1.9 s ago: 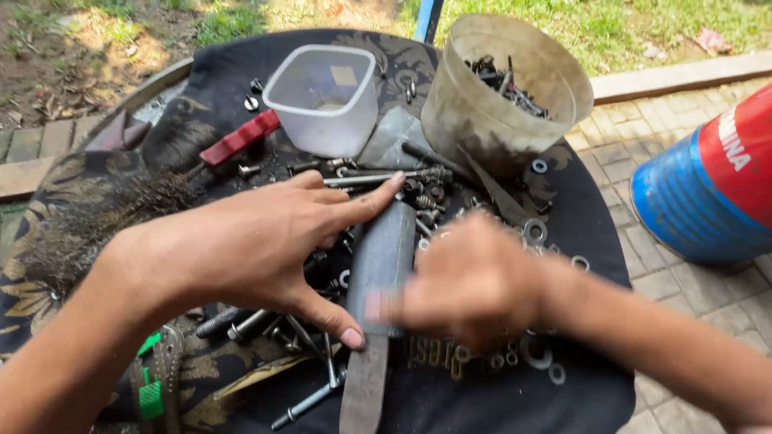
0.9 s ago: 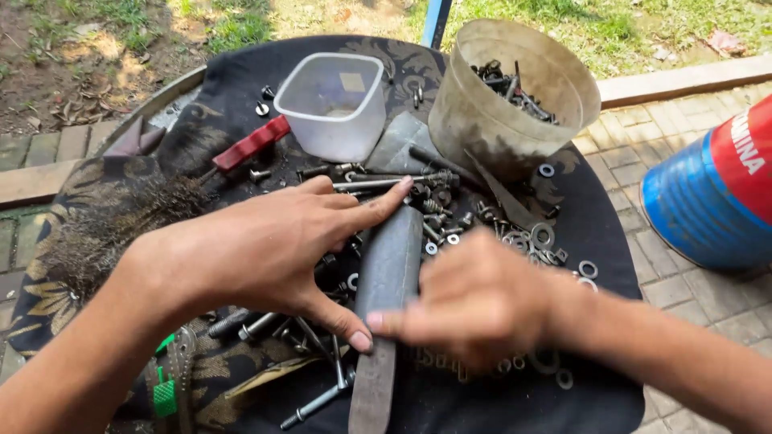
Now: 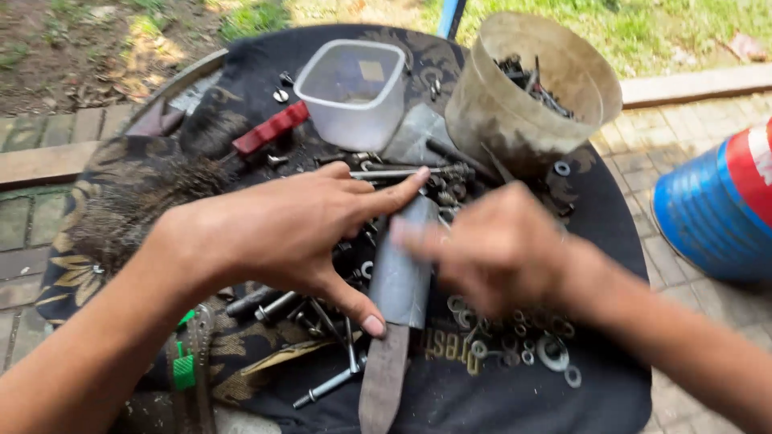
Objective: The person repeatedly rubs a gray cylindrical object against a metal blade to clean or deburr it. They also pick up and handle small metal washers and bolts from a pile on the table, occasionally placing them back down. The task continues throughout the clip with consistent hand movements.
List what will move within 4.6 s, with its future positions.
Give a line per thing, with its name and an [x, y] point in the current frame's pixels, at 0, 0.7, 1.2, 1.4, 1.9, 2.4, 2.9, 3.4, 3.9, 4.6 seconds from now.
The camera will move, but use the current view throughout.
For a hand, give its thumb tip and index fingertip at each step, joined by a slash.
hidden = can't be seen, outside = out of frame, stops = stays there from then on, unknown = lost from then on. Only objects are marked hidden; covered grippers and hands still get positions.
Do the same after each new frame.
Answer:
left hand: [378, 338]/[425, 171] [377, 336]/[420, 168] [379, 342]/[428, 177] [373, 345]/[426, 181] [375, 340]/[426, 171] [375, 339]/[421, 169] [380, 335]/[412, 160] [382, 336]/[412, 162] [384, 347]/[414, 171] [378, 348]/[414, 170]
right hand: [444, 256]/[397, 237] [442, 226]/[406, 215] [445, 243]/[403, 241] [438, 310]/[391, 301] [435, 286]/[398, 280] [428, 248]/[400, 245] [437, 218]/[408, 218] [442, 210]/[413, 213] [444, 228]/[411, 232] [427, 315]/[389, 296]

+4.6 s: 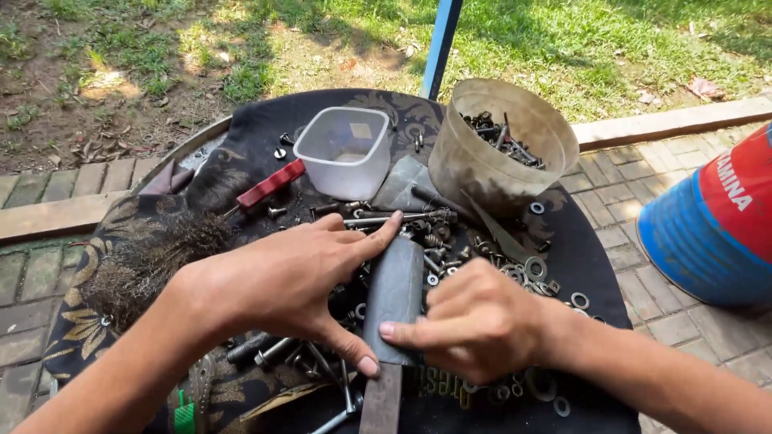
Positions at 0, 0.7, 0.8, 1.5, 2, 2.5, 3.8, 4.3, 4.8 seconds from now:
wooden-handled brush wrapped in gray sandpaper: [390, 334] [391, 331] [386, 323] [388, 330] [386, 331] [393, 332] [394, 334] [399, 337] [413, 338]
left hand: [371, 381]/[400, 214] [372, 370]/[398, 210] [366, 376]/[396, 210] [371, 371]/[395, 209] [368, 372]/[395, 207] [374, 373]/[402, 211] [377, 374]/[410, 213] [385, 377]/[420, 216] [414, 375]/[447, 218]
right hand: [415, 347]/[380, 330] [433, 244]/[398, 242] [418, 351]/[372, 337] [430, 261]/[385, 255] [429, 258]/[387, 253] [425, 275]/[384, 268] [443, 286]/[384, 266] [444, 295]/[384, 288] [462, 302]/[420, 280]

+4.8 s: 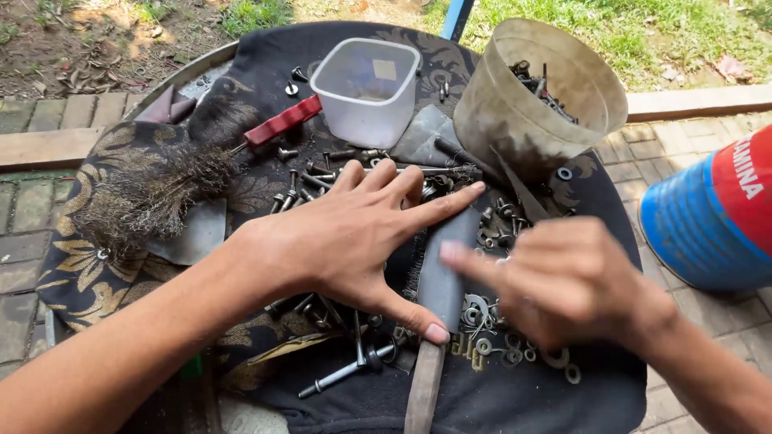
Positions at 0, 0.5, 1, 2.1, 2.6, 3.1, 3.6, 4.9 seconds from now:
right hand: [494, 275]/[451, 248] [515, 248]/[468, 230] [510, 237]/[466, 234] [468, 353]/[467, 344] [480, 263]/[479, 249] [485, 266]/[454, 249] [506, 303]/[453, 273] [485, 299]/[453, 276]

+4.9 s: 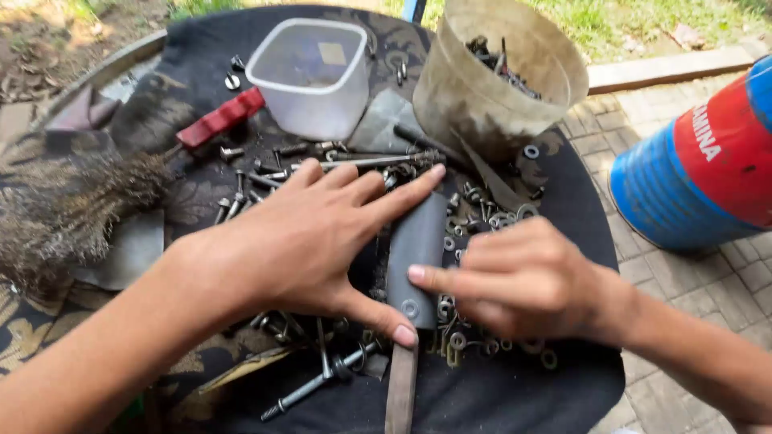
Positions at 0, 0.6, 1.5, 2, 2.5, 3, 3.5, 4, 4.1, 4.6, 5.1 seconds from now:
wooden-handled brush wrapped in gray sandpaper: [410, 301] [411, 304] [406, 306] [373, 296] [367, 293] [366, 289] [365, 290] [369, 291] [370, 289] [367, 297] [366, 305]
small metal washer: [411, 309] [411, 309] [411, 309] [411, 309] [411, 309] [380, 234] hidden hidden hidden [377, 232] [380, 228]
left hand: [407, 350]/[441, 168] [406, 354]/[439, 169] [407, 356]/[432, 186] [389, 264]/[386, 189] [370, 206]/[375, 187] [372, 217]/[375, 185] [375, 214]/[381, 181] [381, 204]/[374, 189] [381, 203]/[376, 187] [379, 208]/[390, 168] [386, 204]/[377, 194]
right hand: [449, 290]/[413, 269] [468, 306]/[416, 270] [440, 263]/[414, 251] [394, 246]/[402, 245] [391, 211]/[378, 205] [395, 232]/[381, 230] [382, 238]/[385, 243] [380, 240]/[377, 247] [382, 245]/[379, 254] [397, 258]/[379, 249] [391, 270]/[384, 233]

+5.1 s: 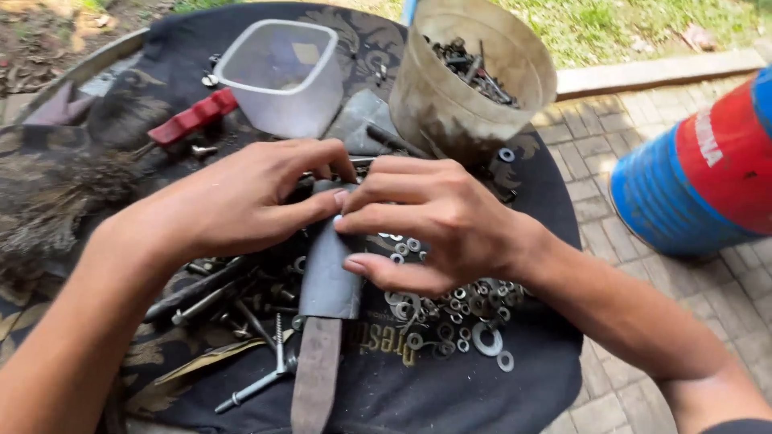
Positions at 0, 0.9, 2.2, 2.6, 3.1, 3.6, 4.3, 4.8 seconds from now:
left hand: [349, 199]/[346, 189] [338, 197]/[336, 201] [353, 202]/[341, 201] [353, 200]/[341, 204] [351, 197]/[334, 195] [348, 194]/[332, 192] stops
right hand: [343, 263]/[338, 227] [337, 231]/[340, 220] [354, 246]/[365, 236] [335, 322]/[365, 307] [330, 313]/[358, 290] [337, 258]/[356, 247] [350, 253]/[357, 241] [338, 308]/[361, 289]

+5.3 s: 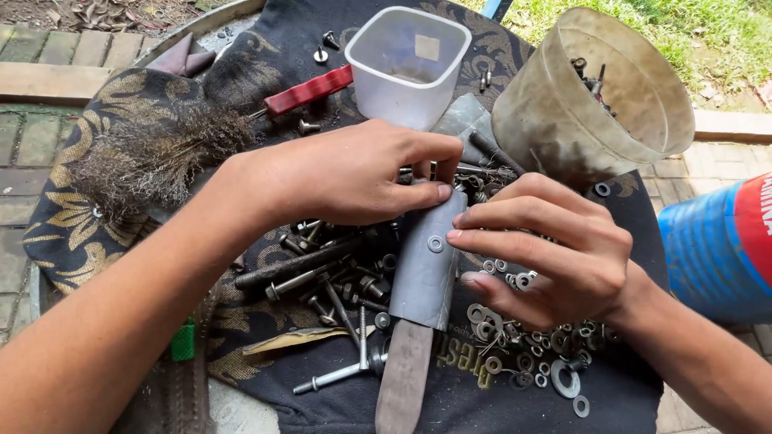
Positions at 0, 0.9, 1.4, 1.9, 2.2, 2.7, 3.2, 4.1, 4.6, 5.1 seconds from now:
wooden-handled brush wrapped in gray sandpaper: [419, 301] [419, 300] [420, 299] [419, 304] [420, 302] [418, 301] [412, 301] [418, 300] [435, 296] hidden
left hand: [447, 195]/[435, 195] [453, 198]/[436, 194] [454, 198]/[465, 165] [449, 201]/[439, 197] [450, 200]/[442, 193] [454, 200]/[444, 193] [453, 202]/[440, 196] [455, 202]/[438, 194] [500, 215]/[506, 191] [538, 251]/[517, 243]
right hand: [465, 276]/[454, 239] [456, 258]/[446, 231] [452, 235]/[452, 227] [456, 288]/[450, 271] [450, 249]/[449, 238] [453, 297]/[447, 279] [443, 328]/[440, 311] [480, 221]/[498, 195] [518, 199]/[552, 186] [564, 245]/[600, 236]

